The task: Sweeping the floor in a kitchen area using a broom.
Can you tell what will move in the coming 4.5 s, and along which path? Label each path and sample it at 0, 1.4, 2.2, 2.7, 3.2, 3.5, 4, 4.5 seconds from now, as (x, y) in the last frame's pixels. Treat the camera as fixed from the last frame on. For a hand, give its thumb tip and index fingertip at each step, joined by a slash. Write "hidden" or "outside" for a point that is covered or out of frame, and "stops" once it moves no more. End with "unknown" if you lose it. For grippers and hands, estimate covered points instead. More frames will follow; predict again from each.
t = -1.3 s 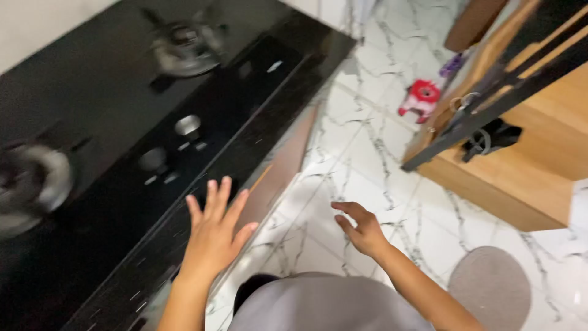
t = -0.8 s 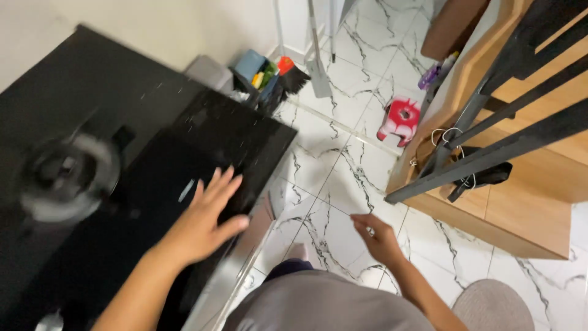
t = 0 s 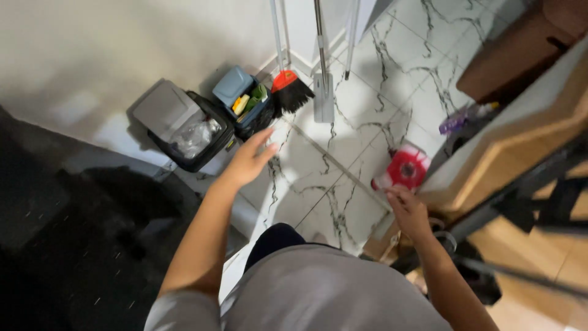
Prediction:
red and grey broom with a white handle: (353, 32) outside (252, 159) (255, 227) outside outside outside outside
left hand: (275, 149)/(271, 131) (284, 36)/(280, 36) (299, 88)/(293, 89) (269, 281)/(271, 260) outside outside outside outside
right hand: (388, 198)/(387, 192) outside (281, 108)/(258, 112) (271, 149)/(259, 156) outside outside outside outside

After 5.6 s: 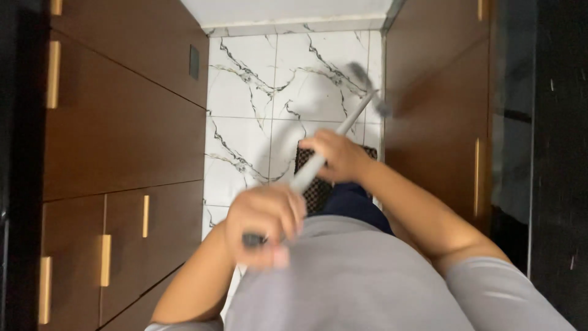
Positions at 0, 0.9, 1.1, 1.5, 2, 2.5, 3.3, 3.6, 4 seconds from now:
red and grey broom with a white handle: (333, 143) (315, 26) (296, 53) (286, 13) (254, 38) (259, 14) (207, 24) outside (187, 21)
left hand: (285, 255)/(265, 245) (283, 21)/(266, 50) (315, 23)/(306, 45) outside/(274, 12) (299, 22)/(268, 38) outside/(237, 3) outside outside outside
right hand: (312, 167)/(301, 146) (300, 67)/(306, 62) (288, 93)/(286, 88) (277, 59)/(283, 59) (256, 80)/(259, 78) (269, 57)/(260, 53) (241, 79)/(242, 84) (248, 45)/(241, 43) (230, 85)/(225, 83)

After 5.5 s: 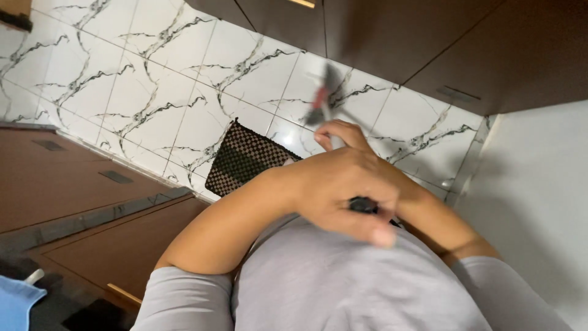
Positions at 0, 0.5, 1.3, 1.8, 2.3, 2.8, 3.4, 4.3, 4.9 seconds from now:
red and grey broom with a white handle: (335, 140) (305, 151) (330, 157) (383, 140) (405, 144) (344, 71) (268, 43) (271, 82) (321, 168)
left hand: (385, 237)/(366, 215) (370, 214)/(347, 212) (381, 248)/(349, 232) (401, 170)/(378, 177) (339, 111)/(349, 156) (332, 53)/(325, 104) (293, 38)/(272, 64) (290, 63)/(305, 102) (367, 218)/(379, 226)
right hand: (318, 138)/(326, 128) (301, 162)/(303, 152) (314, 163)/(315, 160) (356, 141)/(358, 132) (395, 154)/(383, 144) (330, 112)/(320, 97) (266, 75)/(263, 75) (279, 124)/(283, 117) (338, 178)/(338, 168)

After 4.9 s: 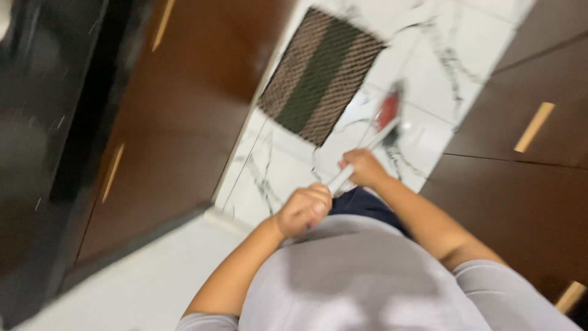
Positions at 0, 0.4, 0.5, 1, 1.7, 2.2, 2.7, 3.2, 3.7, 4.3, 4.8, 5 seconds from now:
red and grey broom with a white handle: (356, 163) (205, 238) (214, 241) (188, 263) (301, 207) (341, 189) (310, 225) (301, 191) (224, 261) (204, 275) (204, 279) (265, 233)
left hand: (323, 218)/(310, 224) outside/(205, 308) (217, 314)/(219, 297) outside (247, 277)/(247, 278) (328, 246)/(309, 250) (297, 288)/(275, 276) (247, 269)/(254, 263) outside outside outside (264, 280)/(245, 281)
right hand: (336, 172)/(346, 173) (232, 238)/(224, 233) (237, 248)/(234, 238) (206, 255)/(212, 248) (289, 202)/(295, 192) (338, 193)/(328, 183) (302, 218)/(301, 213) (313, 180)/(302, 173) (249, 254)/(245, 248) (238, 262)/(225, 259) (228, 265)/(216, 259) (275, 238)/(268, 230)

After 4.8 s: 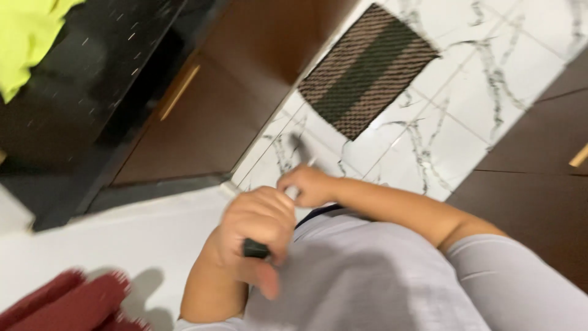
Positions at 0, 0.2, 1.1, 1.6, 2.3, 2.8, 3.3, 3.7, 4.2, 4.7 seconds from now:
red and grey broom with a white handle: (294, 188) (344, 170) (489, 93) (485, 96) (535, 102) (524, 133) (429, 155) (529, 107) (511, 101) (580, 4)
left hand: (268, 293)/(266, 252) (372, 192)/(348, 192) (490, 126)/(461, 118) outside outside (525, 164)/(511, 129) (509, 101)/(470, 92) outside/(556, 38) (562, 80)/(534, 62) outside
right hand: (291, 200)/(281, 191) (333, 190)/(326, 181) (447, 111)/(448, 105) (446, 106)/(449, 104) (466, 100)/(479, 96) (482, 114)/(489, 113) (399, 151)/(407, 146) (469, 105)/(475, 101) (463, 103)/(470, 100) (492, 40)/(500, 34)

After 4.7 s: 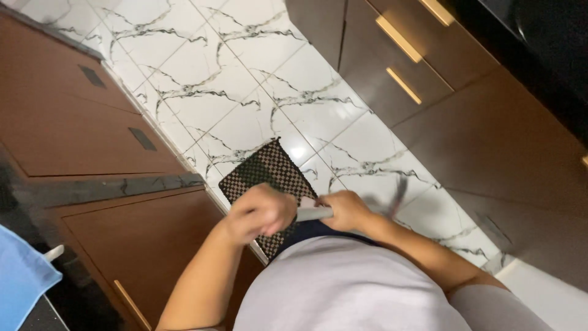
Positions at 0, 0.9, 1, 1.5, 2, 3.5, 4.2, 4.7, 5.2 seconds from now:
red and grey broom with a white handle: (333, 211) (311, 150) (303, 140) (270, 67) (237, 66) (237, 33) (207, 78) (183, 116) (60, 137)
left hand: (271, 211)/(261, 232) (236, 121)/(248, 151) (240, 116)/(245, 145) (185, 38)/(197, 83) (238, 54)/(236, 72) (286, 37)/(265, 64) (222, 70)/(215, 95) (115, 101)/(129, 123) outside
right hand: (322, 218)/(317, 208) (317, 163)/(311, 159) (310, 156)/(300, 149) (281, 107)/(275, 102) (248, 99)/(245, 95) (242, 61)/(240, 61) (220, 97)/(220, 98) (216, 141)/(212, 139) (139, 169)/(116, 167)

